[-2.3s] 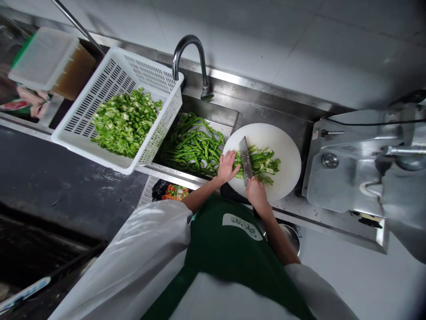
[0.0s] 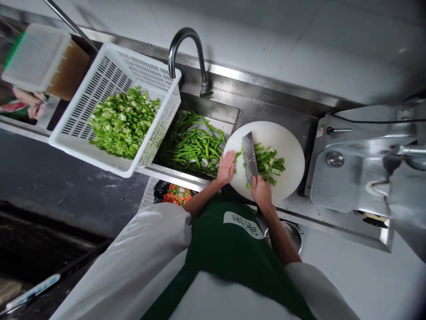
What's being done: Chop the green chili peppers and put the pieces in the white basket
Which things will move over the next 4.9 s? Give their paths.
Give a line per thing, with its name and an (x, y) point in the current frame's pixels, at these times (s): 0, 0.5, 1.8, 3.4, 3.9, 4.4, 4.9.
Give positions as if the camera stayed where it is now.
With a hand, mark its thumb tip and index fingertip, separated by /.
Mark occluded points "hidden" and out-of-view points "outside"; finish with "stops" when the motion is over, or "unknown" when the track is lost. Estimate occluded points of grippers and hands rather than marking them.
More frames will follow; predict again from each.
steel cleaver: (250, 157) (236, 152) (301, 189) (133, 122) (261, 158) (292, 193) (292, 168)
chopped green chili peppers: (266, 164) (266, 164) (278, 169) (95, 105) hidden hidden hidden
small heap of chopped green chili peppers: hidden hidden hidden (258, 158) (258, 158) (279, 154) (292, 161)
left hand: (233, 163)/(236, 153) (235, 166)/(235, 155) (262, 167)/(253, 150) (132, 111)/(117, 99) (164, 129)/(165, 121) (264, 166)/(270, 143) (269, 168)/(281, 153)
right hand: (254, 178)/(254, 181) (242, 171)/(243, 173) (297, 204)/(301, 210) (149, 142)/(151, 146) (257, 178)/(261, 187) (284, 205)/(281, 211) (288, 181)/(285, 185)

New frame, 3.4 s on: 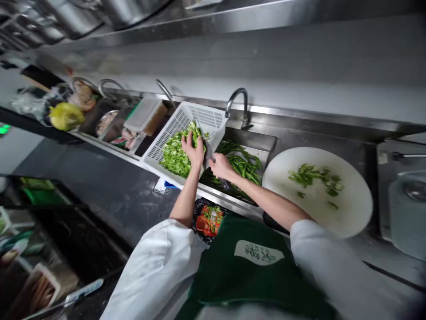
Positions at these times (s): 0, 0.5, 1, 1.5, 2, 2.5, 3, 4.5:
steel cleaver: (206, 147) (314, 182) (362, 232) (355, 199) (316, 189) (304, 177) (193, 139) (326, 196)
small heap of chopped green chili peppers: (315, 179) (315, 179) (335, 179) (356, 187) (331, 178) (317, 166) (173, 135) hidden
left hand: (201, 140)/(193, 132) (220, 152)/(221, 147) (315, 193)/(319, 169) (323, 195)/(335, 180) (329, 200)/(328, 183) (315, 187)/(315, 165) (185, 139)/(178, 134) (192, 142)/(188, 137)
right hand: (212, 161)/(214, 164) (313, 202)/(319, 214) (353, 245)/(349, 254) (351, 214)/(349, 220) (313, 206)/(310, 207) (299, 197)/(297, 196) (204, 154)/(203, 153) (333, 220)/(336, 222)

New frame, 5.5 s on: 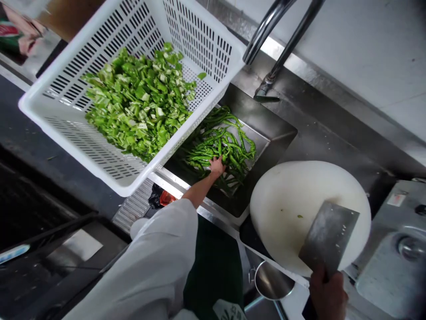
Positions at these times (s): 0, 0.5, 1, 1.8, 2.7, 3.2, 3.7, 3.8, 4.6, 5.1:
steel cleaver: (329, 237) (329, 237) (328, 237) (324, 233) (321, 233) (322, 233) (321, 232) (321, 232) (350, 268) (340, 262)
bunch of whole green chili peppers: hidden hidden (223, 147) hidden (221, 149) (217, 142) (224, 154) (227, 153) (318, 222) (316, 222)
left hand: (225, 166)/(222, 157) (238, 156)/(231, 152) (228, 147)/(224, 144) unknown
right hand: (317, 264)/(320, 272) (317, 261)/(319, 270) (313, 260)/(315, 270) (310, 255)/(311, 264) (308, 254)/(308, 261) (308, 255)/(307, 262) (308, 255)/(306, 259) (310, 257)/(305, 259) (340, 294)/(331, 287) (330, 292)/(322, 287)

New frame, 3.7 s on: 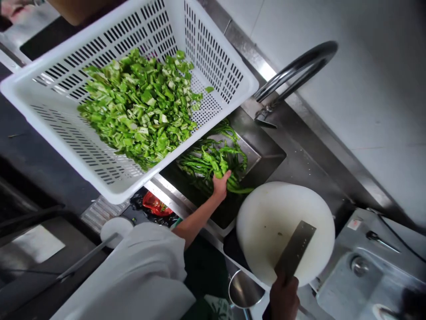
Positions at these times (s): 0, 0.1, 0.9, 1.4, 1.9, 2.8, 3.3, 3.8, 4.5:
steel cleaver: (296, 251) (295, 251) (314, 284) (307, 278) (308, 278) (297, 283) (292, 277) (295, 273) (303, 275)
bunch of whole green chili peppers: (220, 169) (224, 170) (294, 242) (293, 243) (290, 238) (284, 236) (282, 235) (283, 236) (277, 236)
left hand: (230, 170)/(224, 169) (238, 179)/(230, 174) (283, 260)/(299, 243) (275, 261)/(274, 255) (278, 261)/(280, 256) (280, 262)/(281, 257) (280, 260)/(285, 255) (292, 253)/(290, 249) (283, 245)/(288, 248)
right hand: (283, 272)/(280, 275) (284, 273)/(280, 274) (305, 307)/(297, 300) (297, 306)/(290, 301) (297, 306)/(290, 300) outside/(279, 319) (285, 318)/(279, 314) (289, 308)/(283, 304) (298, 314)/(291, 311)

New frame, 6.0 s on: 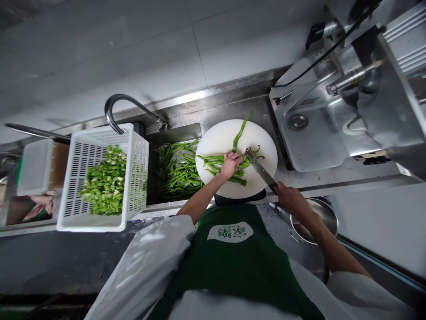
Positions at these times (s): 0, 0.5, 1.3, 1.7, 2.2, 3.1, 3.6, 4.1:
steel cleaver: (259, 167) (259, 165) (252, 163) (256, 173) (254, 171) (248, 156) (300, 172) hidden
green chili stems: (256, 154) (256, 154) (256, 154) (256, 154) (256, 154) (256, 154) (263, 158) (267, 154)
left hand: (241, 160)/(244, 161) (239, 159)/(242, 160) (239, 159)/(242, 161) (226, 149)/(236, 149) (226, 146)/(227, 144) (239, 159)/(239, 160) (266, 163)/(264, 146) (259, 159)/(262, 157)
right hand: (276, 188)/(277, 191) (274, 181)/(276, 183) (266, 178)/(268, 181) (271, 194)/(272, 195) (267, 192)/(269, 194) (257, 175)/(258, 177) (299, 195)/(294, 197) unknown

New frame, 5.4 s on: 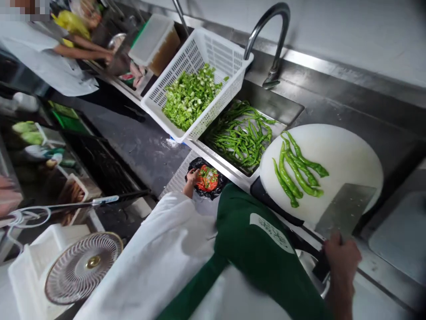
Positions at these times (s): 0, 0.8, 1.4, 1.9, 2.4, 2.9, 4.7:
steel cleaver: (345, 211) (345, 202) (336, 196) (335, 196) (336, 199) (328, 211) (329, 214)
bunch of whole green chili peppers: (297, 169) (305, 172) (302, 171) (302, 171) (300, 175) (306, 181) (306, 181)
left hand: (199, 168)/(196, 170) (304, 193)/(324, 170) (315, 172)/(318, 165) (325, 175)/(328, 162) (318, 189)/(326, 173) (322, 197)/(334, 184) (320, 199)/(332, 184)
right hand: (331, 233)/(330, 237) (326, 226)/(321, 225) (323, 225)/(318, 223) (323, 224)/(317, 223) (324, 223)/(317, 224) (315, 225)/(310, 232) (312, 222)/(297, 224)

